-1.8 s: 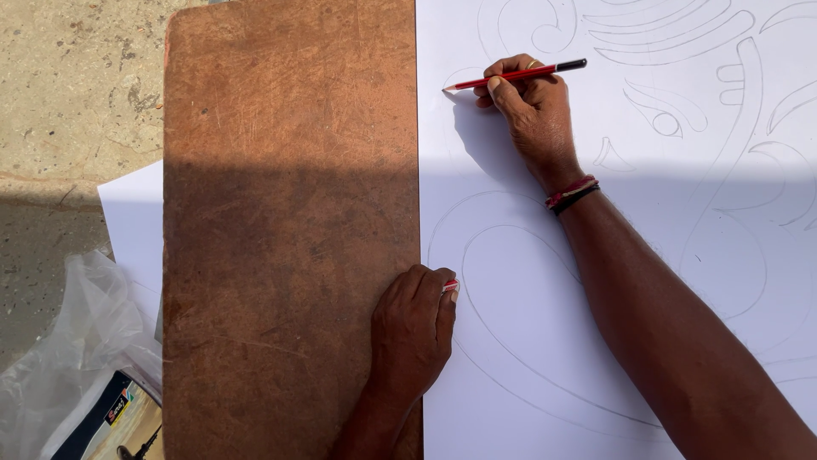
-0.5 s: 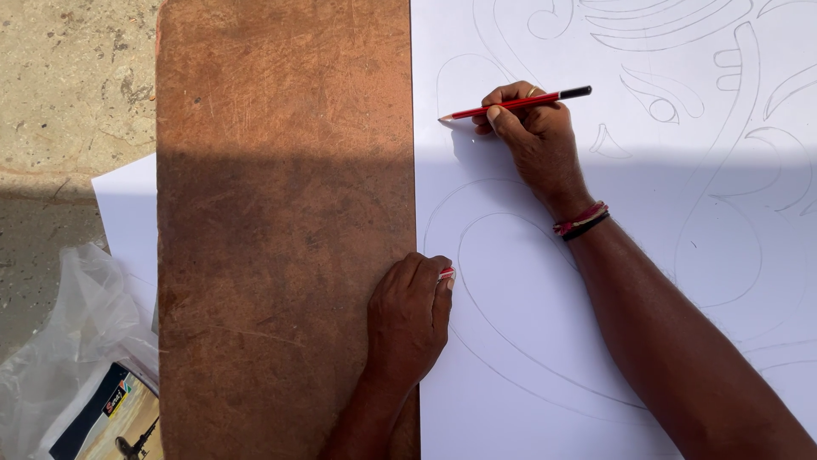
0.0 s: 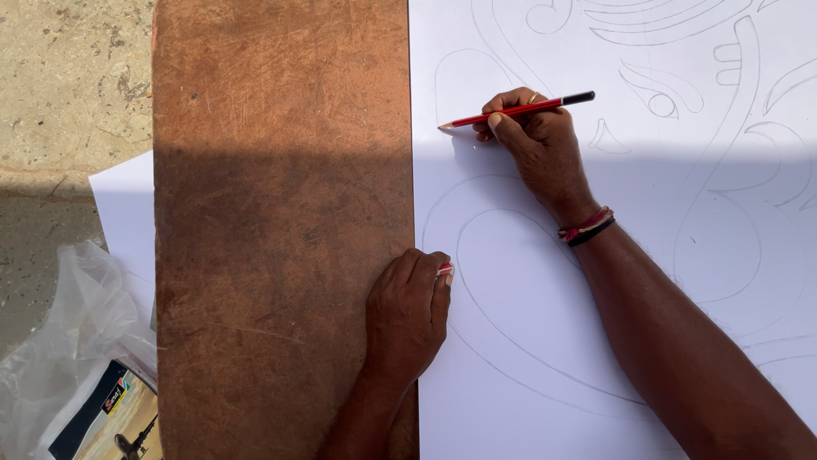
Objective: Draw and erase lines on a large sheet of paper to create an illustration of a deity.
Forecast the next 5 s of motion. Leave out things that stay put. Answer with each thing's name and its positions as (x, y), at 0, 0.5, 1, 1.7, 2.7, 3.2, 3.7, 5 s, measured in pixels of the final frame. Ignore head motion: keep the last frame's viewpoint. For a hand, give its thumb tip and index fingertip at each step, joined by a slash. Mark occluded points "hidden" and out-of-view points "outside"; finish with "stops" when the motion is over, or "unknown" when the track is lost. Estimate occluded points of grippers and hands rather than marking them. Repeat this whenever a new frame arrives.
red and black pencil: (517, 111) (523, 123) (530, 133) (545, 139) hidden hidden outside (598, 242)
small red and white eraser: (444, 271) (445, 269) (443, 268) (441, 264) (399, 178) hidden hidden (403, 269)
large white sheet with deity sketch: (651, 207) (651, 207) (651, 207) (651, 207) (672, 171) (685, 79) (570, 104) (473, 143)
left hand: (443, 273)/(442, 262) (444, 272)/(444, 262) (443, 270)/(443, 260) (441, 266)/(440, 258) (400, 183)/(402, 168) (505, 276)/(510, 266) (669, 312)/(676, 308) (406, 271)/(407, 263)
right hand: (493, 115)/(487, 119) (499, 125)/(492, 129) (507, 136)/(498, 137) (523, 144)/(512, 146) unknown

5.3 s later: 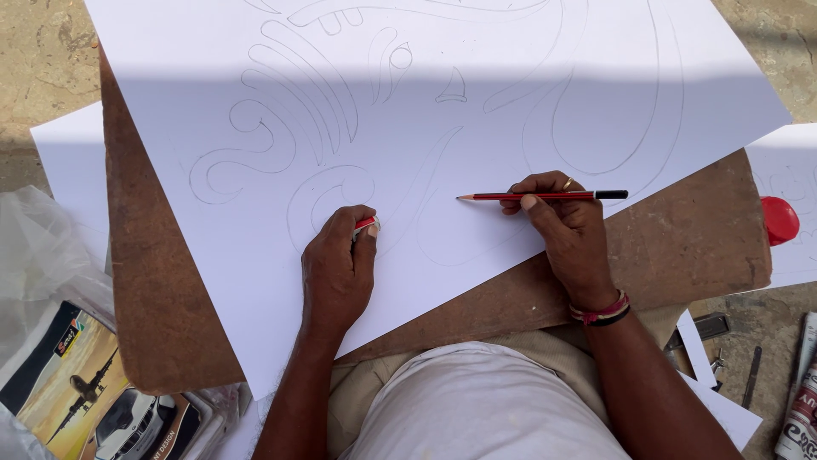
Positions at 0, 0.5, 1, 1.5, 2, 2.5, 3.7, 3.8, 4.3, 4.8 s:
red and black pencil: (543, 195) (546, 182) (539, 195) (551, 180) (540, 194) (541, 188) (585, 176) (589, 178) (603, 186) (548, 195)
right hand: (525, 197)/(515, 193) (528, 184)/(520, 178) (523, 197)/(513, 192) (537, 177)/(529, 171) (524, 195)/(516, 189) (525, 189)/(515, 184) (568, 173)/(560, 165) (572, 174)/(563, 167) (587, 181)/(577, 173) (534, 195)/(524, 189)

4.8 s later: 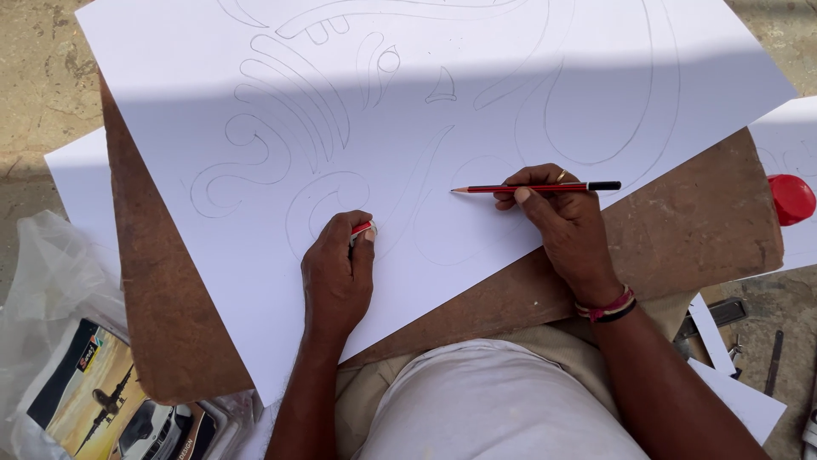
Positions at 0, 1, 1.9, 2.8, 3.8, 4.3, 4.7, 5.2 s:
red and black pencil: (536, 188) (530, 175) (554, 162) (582, 170) (616, 198) (623, 218) (623, 228) (614, 241)
right hand: (522, 188)/(512, 183) (514, 176)/(506, 173) (538, 163)/(528, 157) (567, 168)/(558, 161) (599, 195)/(589, 186) (606, 215)/(597, 205) (608, 226)/(597, 215) (596, 242)/(583, 231)

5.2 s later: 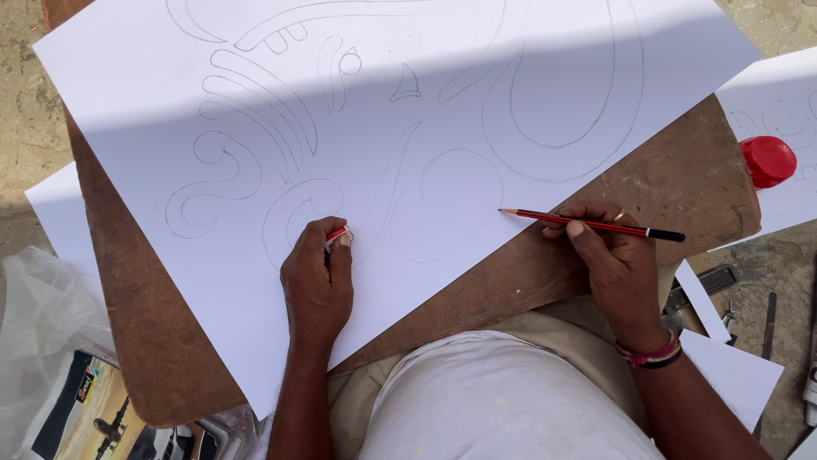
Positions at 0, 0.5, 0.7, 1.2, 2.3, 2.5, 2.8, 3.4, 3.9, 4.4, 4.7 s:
red and black pencil: (592, 224) (513, 199) (515, 202) (520, 203) (489, 195) (488, 197) (490, 201) (469, 190) (477, 191) (489, 190) (511, 161)
small red and white eraser: (337, 234) (343, 235) (346, 234) (344, 235) (344, 237) (344, 236) (346, 236) (382, 194) (351, 196) (211, 250) (215, 265)
left hand: (342, 233)/(343, 227) (348, 236)/(349, 229) (348, 237)/(351, 229) (348, 236)/(349, 228) (345, 237)/(348, 230) (346, 238)/(348, 231) (349, 237)/(350, 230) (383, 201)/(381, 189) (346, 206)/(341, 195) (210, 259)/(205, 256) (219, 272)/(213, 265)
right hand: (575, 226)/(562, 216) (499, 203)/(490, 196) (498, 204)/(489, 196) (503, 205)/(494, 198) (472, 197)/(464, 191) (473, 198)/(464, 192) (473, 203)/(466, 196) (450, 224)/(454, 173) (453, 227)/(465, 170) (463, 227)/(477, 171) (481, 198)/(500, 144)

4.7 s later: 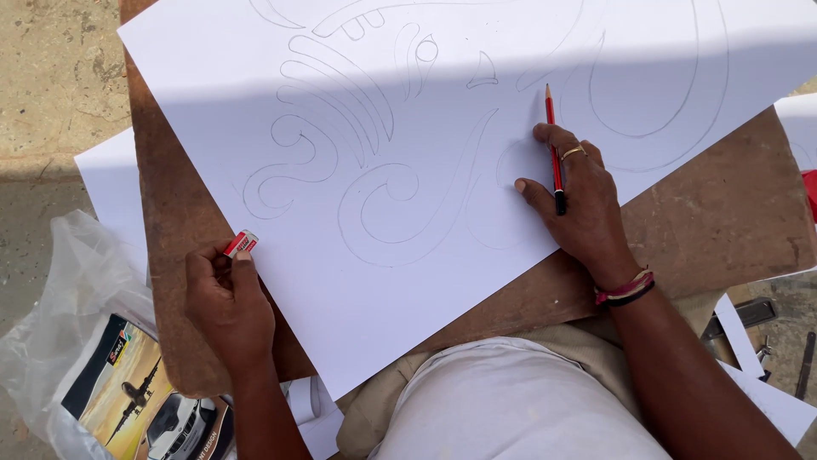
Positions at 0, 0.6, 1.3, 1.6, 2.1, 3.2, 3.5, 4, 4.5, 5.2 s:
red and black pencil: (554, 149) (577, 153) (550, 142) (545, 138) (543, 135) (545, 141) (540, 145) (434, 337) (546, 200) (564, 124)
small red and white eraser: (240, 245) (321, 219) (421, 163) (455, 144) (447, 167) (474, 138) (452, 216) (241, 251) (238, 258) (227, 268)
left hand: (244, 253)/(238, 245) (318, 224)/(315, 210) (417, 171)/(417, 158) (450, 148)/(452, 137) (443, 175)/(445, 160) (467, 146)/(465, 137) (446, 224)/(444, 213) (249, 260)/(244, 247) (238, 268)/(233, 256) (229, 276)/(220, 265)
right hand: (518, 188)/(543, 131) (559, 150)/(545, 129) (520, 168)/(529, 126) (515, 174)/(525, 125) (514, 174)/(524, 124) (515, 179)/(526, 132) (512, 181)/(523, 133) (435, 357)/(408, 322) (529, 199)/(515, 175) (546, 118)/(537, 115)

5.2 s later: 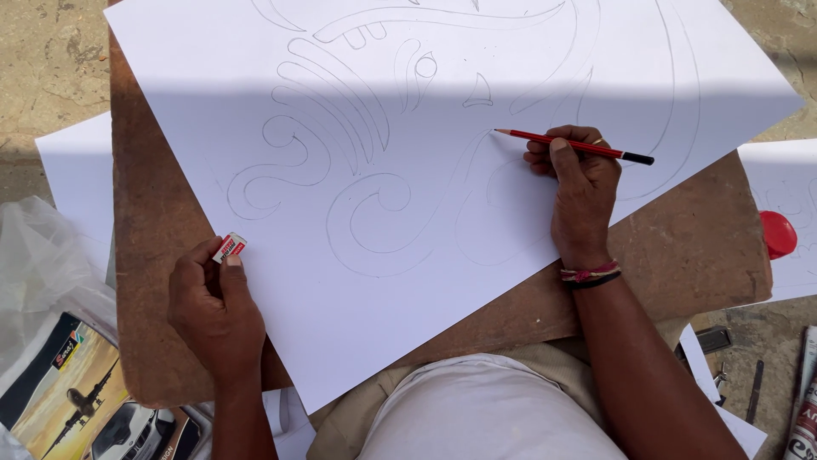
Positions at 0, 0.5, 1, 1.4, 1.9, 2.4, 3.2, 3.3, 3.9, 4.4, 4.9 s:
red and black pencil: (574, 146) (540, 148) (543, 151) (543, 152) (445, 312) (605, 145) (588, 131) (586, 132) (572, 146) (564, 161) (557, 179)
small red and white eraser: (230, 248) (468, 155) (443, 215) (496, 123) (273, 261) (230, 224) (240, 221) (241, 221) (241, 218) (243, 215) (246, 212)
left hand: (231, 257)/(223, 244) (457, 159)/(462, 148) (438, 215)/(439, 203) (490, 125)/(490, 116) (277, 265)/(273, 252) (233, 234)/(229, 219) (244, 230)/(238, 217) (245, 229)/(239, 216) (244, 226)/(239, 214) (245, 222)/(241, 209) (249, 219)/(244, 208)
right hand: (559, 138)/(550, 135) (511, 168)/(528, 129) (514, 170)/(533, 133) (514, 175)/(534, 134) (436, 332)/(418, 293) (595, 134)/(579, 131) (573, 124)/(564, 119) (570, 126)/(561, 122) (554, 139)/(545, 138) (547, 156)/(536, 154) (540, 177)/(529, 173)

